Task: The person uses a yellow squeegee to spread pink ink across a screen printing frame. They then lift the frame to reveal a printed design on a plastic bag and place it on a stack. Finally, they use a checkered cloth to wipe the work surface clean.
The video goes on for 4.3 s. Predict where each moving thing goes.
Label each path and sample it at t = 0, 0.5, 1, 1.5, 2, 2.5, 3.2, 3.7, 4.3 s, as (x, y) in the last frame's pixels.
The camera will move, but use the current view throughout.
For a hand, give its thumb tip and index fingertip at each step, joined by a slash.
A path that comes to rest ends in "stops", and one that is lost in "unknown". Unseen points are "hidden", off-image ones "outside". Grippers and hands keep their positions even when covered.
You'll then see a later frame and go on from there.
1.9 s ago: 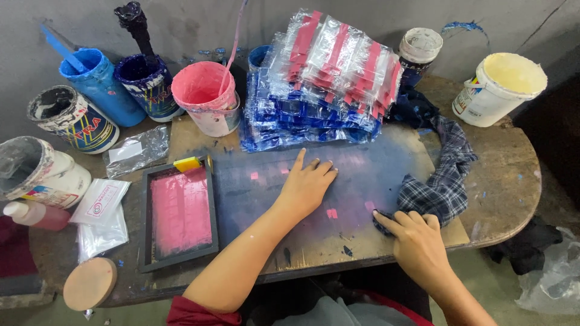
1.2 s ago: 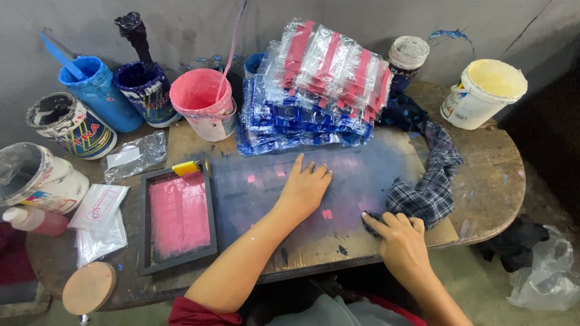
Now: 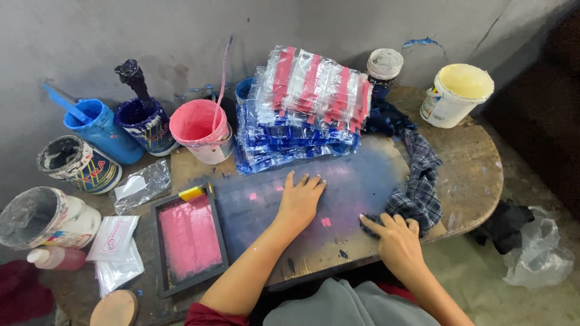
dark checkered cloth: (419, 190) (416, 182) (418, 191) (409, 190) (405, 189) (403, 190) (405, 188) (402, 189) (398, 190)
left hand: (309, 196)/(323, 183) (309, 196)/(323, 184) (308, 197)/(323, 184) (307, 196)/(320, 183) (309, 195)/(321, 181) (306, 196)/(320, 182) (311, 193)/(321, 180) (300, 204)/(312, 184) (315, 239)/(304, 207)
right hand: (392, 236)/(363, 218) (373, 199)/(351, 186) (388, 236)/(365, 228) (353, 230)/(330, 222) (355, 223)/(323, 218) (363, 243)/(332, 238) (347, 224)/(326, 222) (351, 226)/(327, 211) (344, 232)/(329, 224)

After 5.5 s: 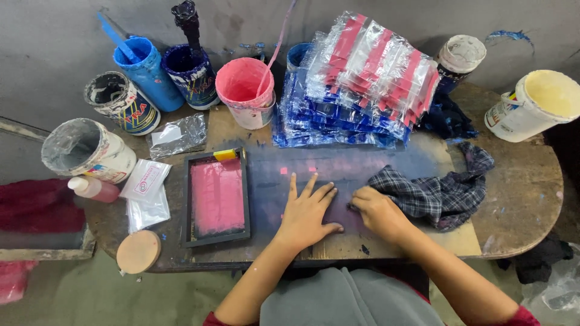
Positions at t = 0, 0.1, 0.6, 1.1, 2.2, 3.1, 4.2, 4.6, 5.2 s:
dark checkered cloth: (438, 194) (437, 195) (424, 195) (403, 193) (406, 190) (409, 181) (403, 178) (424, 173) (398, 173)
left hand: (342, 228)/(336, 191) (342, 228)/(335, 192) (325, 235)/(313, 188) (315, 230)/(304, 189) (316, 231)/(305, 181) (316, 230)/(307, 190) stops
right hand: (360, 205)/(351, 203) (365, 220)/(353, 218) (350, 218)/(338, 215) (332, 223)/(323, 223) (320, 205)/(316, 208) (322, 176)/(319, 177) (324, 176)/(316, 178) (374, 160)/(364, 155) (332, 171)/(316, 166)

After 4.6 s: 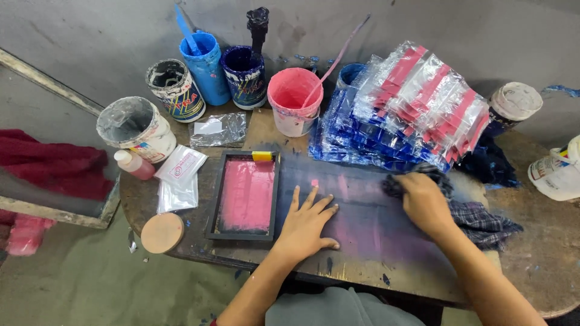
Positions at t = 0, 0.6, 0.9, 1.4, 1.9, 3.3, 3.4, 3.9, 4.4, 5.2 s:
dark checkered cloth: (458, 213) (431, 207) (431, 207) (426, 209) (432, 207) (415, 207) (412, 206) (406, 207) (407, 204) (414, 206)
left hand: (339, 247)/(336, 209) (339, 246)/(337, 208) (338, 246)/(336, 208) (339, 247)/(336, 206) (339, 245)/(336, 205) (301, 218)/(300, 184) (300, 218)/(299, 184) (302, 218)/(298, 180) stops
right hand: (406, 189)/(397, 183) (362, 192)/(346, 184) (362, 187)/(344, 180) (371, 221)/(348, 201) (359, 188)/(342, 172) (335, 187)/(317, 180) (324, 180)/(314, 172) (334, 201)/(317, 196) (331, 189)/(314, 184) (348, 196)/(332, 187)

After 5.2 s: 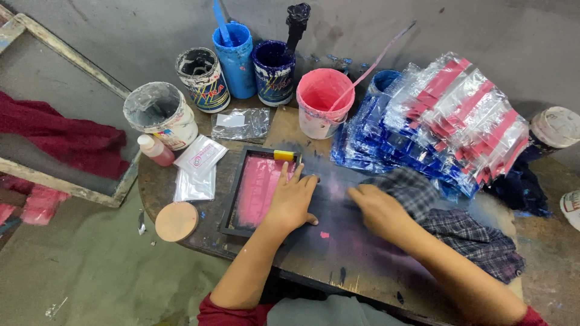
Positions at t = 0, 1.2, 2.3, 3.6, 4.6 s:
dark checkered cloth: (437, 224) (431, 212) (423, 218) (412, 233) (412, 235)
left hand: (317, 224)/(316, 182) (318, 224)/(315, 183) (321, 210)/(319, 186) (307, 206)/(318, 186) (309, 204)/(318, 188)
right hand: (366, 205)/(351, 194) (343, 180)/(338, 179) (338, 206)/(333, 206) (328, 238)/(321, 240) (340, 264)/(319, 249)

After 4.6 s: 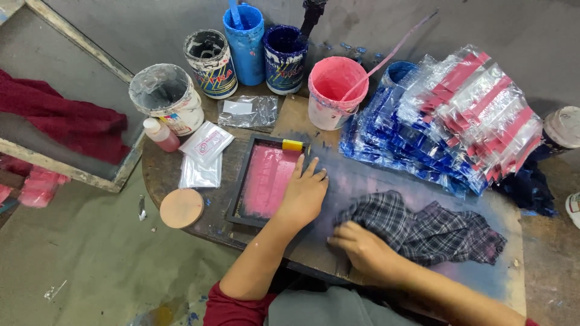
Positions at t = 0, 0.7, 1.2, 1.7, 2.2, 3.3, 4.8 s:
dark checkered cloth: (421, 229) (424, 228) (441, 210) (442, 209) (440, 223) (455, 235) (495, 219)
left hand: (317, 195)/(326, 179) (317, 197)/(327, 178) (317, 199)/(327, 177) (317, 197)/(327, 178) (319, 195)/(327, 179) (337, 223)/(345, 199) (340, 230)/(351, 202)
right hand: (347, 256)/(326, 240) (350, 250)/(336, 247) (348, 173)/(345, 176) (350, 177)/(348, 180) (366, 237)/(350, 228) (384, 259)/(369, 250) (428, 196)/(425, 194)

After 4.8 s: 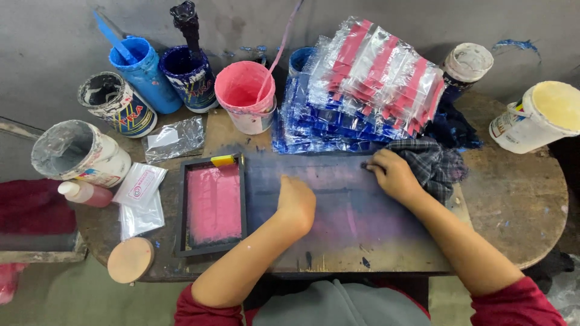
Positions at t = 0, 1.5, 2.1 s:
dark checkered cloth: (430, 168) (439, 180) (445, 188)
left hand: (296, 226)/(299, 195) (341, 233)/(350, 182) (339, 235)/(351, 180)
right hand: (370, 165)/(367, 164) (401, 221)/(400, 219) (392, 202)/(390, 201)

